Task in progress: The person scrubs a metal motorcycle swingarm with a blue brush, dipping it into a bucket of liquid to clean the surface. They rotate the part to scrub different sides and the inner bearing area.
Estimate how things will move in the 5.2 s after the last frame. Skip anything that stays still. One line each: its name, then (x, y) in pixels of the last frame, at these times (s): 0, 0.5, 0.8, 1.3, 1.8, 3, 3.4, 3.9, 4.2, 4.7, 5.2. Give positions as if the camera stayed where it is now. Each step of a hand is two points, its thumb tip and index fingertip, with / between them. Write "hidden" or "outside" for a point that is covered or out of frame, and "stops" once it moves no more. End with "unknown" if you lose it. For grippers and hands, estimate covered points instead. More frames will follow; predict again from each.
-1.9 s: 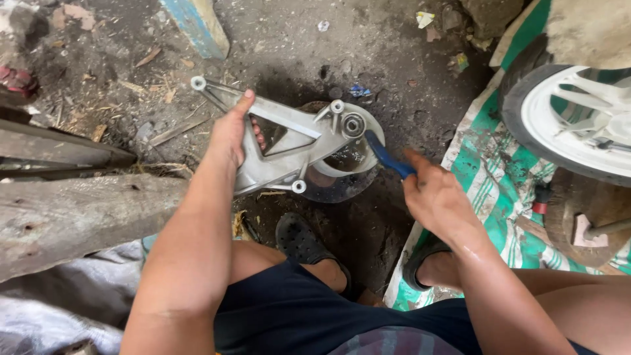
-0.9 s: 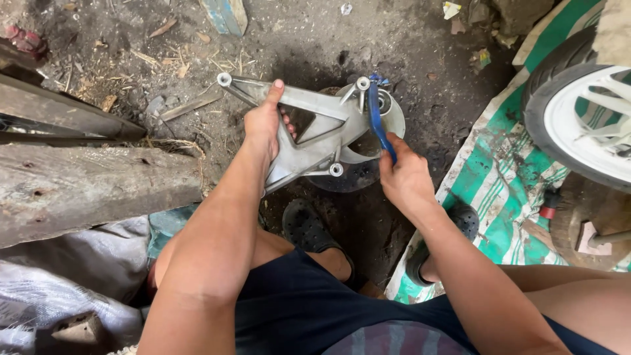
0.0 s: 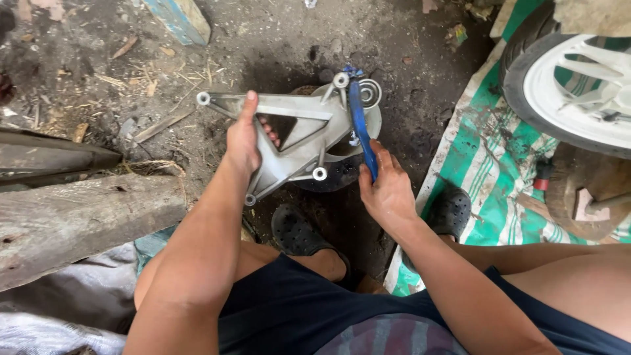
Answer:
blue scrub brush: (362, 133) (358, 114) (361, 133) (368, 120) (361, 133) (356, 135) (350, 128) (351, 140) (350, 85) (350, 95) (354, 122)
left hand: (251, 91)/(260, 121) (258, 100)/(263, 126) (263, 100)/(268, 128) (261, 99)/(267, 126) (261, 98)/(267, 126) (257, 96)/(263, 125) (255, 99)/(261, 127) (256, 97)/(263, 125) stops
right hand: (364, 169)/(370, 144) (359, 147)/(363, 126) (367, 166)/(369, 148) (377, 151)/(378, 131) (370, 164)/(368, 146) (356, 175)/(355, 153) (347, 162)/(351, 142) (353, 176)/(356, 157) (346, 122)/(352, 101) (343, 133)/(350, 111) (353, 158)/(356, 137)

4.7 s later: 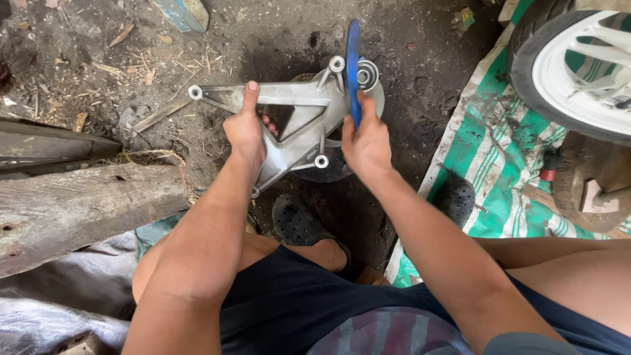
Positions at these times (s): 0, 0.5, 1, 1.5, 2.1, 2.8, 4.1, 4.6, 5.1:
blue scrub brush: (353, 81) (357, 109) (365, 107) (364, 107) (419, 87) (392, 123) (408, 104) (418, 86) (427, 97)
left hand: (255, 84)/(262, 113) (252, 81)/(260, 111) (251, 77)/(257, 107) (253, 75)/(258, 106) (261, 71)/(265, 103) (272, 73)/(275, 94) (273, 72)/(275, 94) (272, 69)/(272, 90) (279, 70)/(281, 87)
right hand: (345, 121)/(353, 97) (355, 146)/(359, 125) (370, 148)/(372, 122) (355, 149)/(363, 126) (408, 127)/(419, 100) (403, 150)/(404, 129) (430, 125)/(420, 106) (476, 75)/(432, 74) (490, 96)/(449, 85)

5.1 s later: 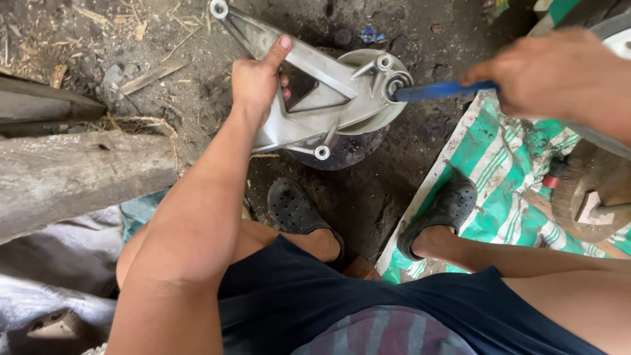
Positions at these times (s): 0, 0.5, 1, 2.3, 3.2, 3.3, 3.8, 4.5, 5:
silver metal swingarm: (318, 97) (317, 93) (316, 93) (320, 92) (323, 96) (319, 97) (318, 96) (320, 92) (292, 66)
blue scrub brush: (449, 90) (442, 103) (433, 59) (444, 62) (450, 105) (430, 62) (418, 111) (428, 51) (441, 130)
left hand: (290, 41)/(290, 61) (283, 40)/(285, 57) (285, 39)/(284, 54) (287, 35)/(280, 55) (292, 41)/(290, 56) (288, 42)/(287, 56) (283, 41)/(287, 67) (289, 39)/(287, 57) outside/(268, 10)
right hand: (519, 99)/(475, 79) (471, 116)/(451, 103) (505, 52)/(451, 33) (496, 72)/(470, 35) (483, 114)/(472, 110) (504, 88)/(459, 30) (422, 134)/(420, 140) (490, 42)/(463, 1) (463, 149)/(469, 142)

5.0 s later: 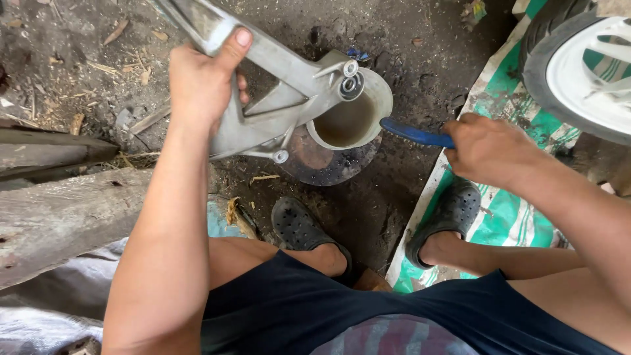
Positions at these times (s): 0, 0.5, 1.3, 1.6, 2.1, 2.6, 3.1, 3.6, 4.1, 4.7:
silver metal swingarm: (274, 96) (381, 53) (271, 76) (261, 71) (260, 69) (289, 82) (300, 92) (295, 96) (289, 94) (282, 93)
blue scrub brush: (427, 138) (449, 180) (472, 155) (479, 105) (492, 62) (512, 46) (521, 41) (523, 39) (529, 40) (519, 42)
left hand: (252, 35)/(248, 50) (390, 70)/(364, 60) (218, 30)/(219, 59) (151, 13)/(176, 46) (111, 18)/(181, 11) (172, 19)/(225, 32) (180, 24)/(223, 42) (162, 37)/(211, 43) (134, 63)/(201, 59) (125, 83)/(204, 97)
right hand: (450, 154)/(455, 147) (476, 199)/(488, 194) (505, 179)/(511, 171) (505, 140)/(500, 129) (475, 91)/(450, 87) (484, 96)/(474, 85) (499, 82)/(466, 90) (502, 85)/(481, 85) (509, 96)/(482, 87) (495, 86)/(469, 84)

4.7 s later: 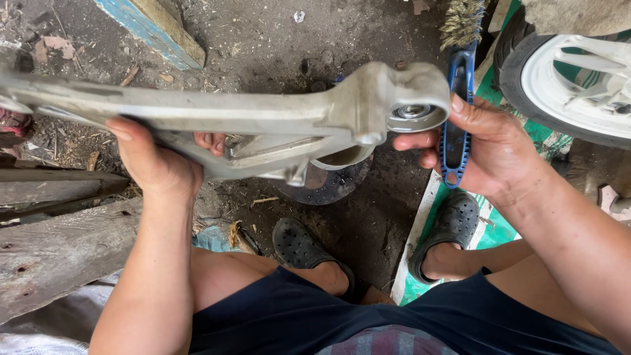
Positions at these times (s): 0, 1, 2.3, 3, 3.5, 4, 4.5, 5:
silver metal swingarm: (256, 123) (261, 130) (254, 99) (264, 122) (267, 93) (247, 65) (270, 64) (279, 83)
blue scrub brush: (462, 64) (455, 97) (436, 157) (414, 157) (426, 148) (388, 153) (363, 156) (337, 157)
left hand: (117, 126)/(190, 132) (105, 132)/(182, 79) (81, 84)/(158, 42) (107, 66)/(174, 70) (77, 57)/(153, 17) (86, 35)/(151, 6) (176, 21)/(216, 17) (195, 42)/(226, 41)
right hand: (449, 104)/(427, 103) (417, 130)/(390, 110) (383, 180)/(377, 151) (389, 178)/(367, 156) (386, 159)/(380, 149) (363, 145)/(364, 144) (382, 182)/(382, 160) (357, 198)/(356, 167)

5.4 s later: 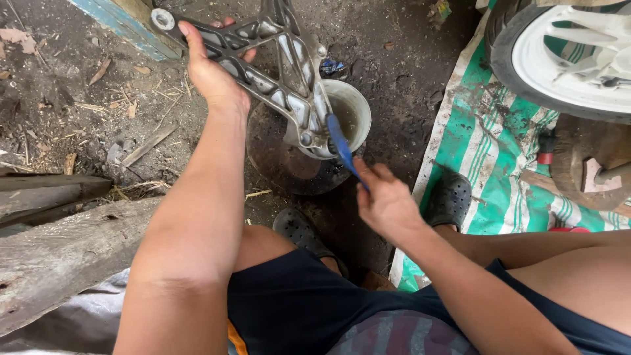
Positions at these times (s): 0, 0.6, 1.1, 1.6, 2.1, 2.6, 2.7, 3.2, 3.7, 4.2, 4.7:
silver metal swingarm: (273, 67) (258, 50) (228, 51) (253, 50) (259, 26) (250, 24) (253, 28) (254, 58) (250, 75) (288, 89) (315, 68)
blue scrub brush: (343, 151) (330, 147) (319, 143) (319, 143) (319, 143) (319, 143) (319, 143) (319, 143) (319, 143) (319, 143) hidden
left hand: (184, 24)/(217, 24) outside outside outside outside outside outside outside outside/(181, 7) (195, 17)/(234, 30) outside/(260, 0)
right hand: (364, 188)/(357, 159) (357, 137)/(357, 124) (325, 126)/(332, 122) (334, 22)/(330, 35) (359, 110)/(352, 114) (324, 126)/(332, 137) (332, 128)/(336, 139) (341, 63)/(330, 70) (326, 121)/(332, 131) (306, 66)/(310, 79) outside

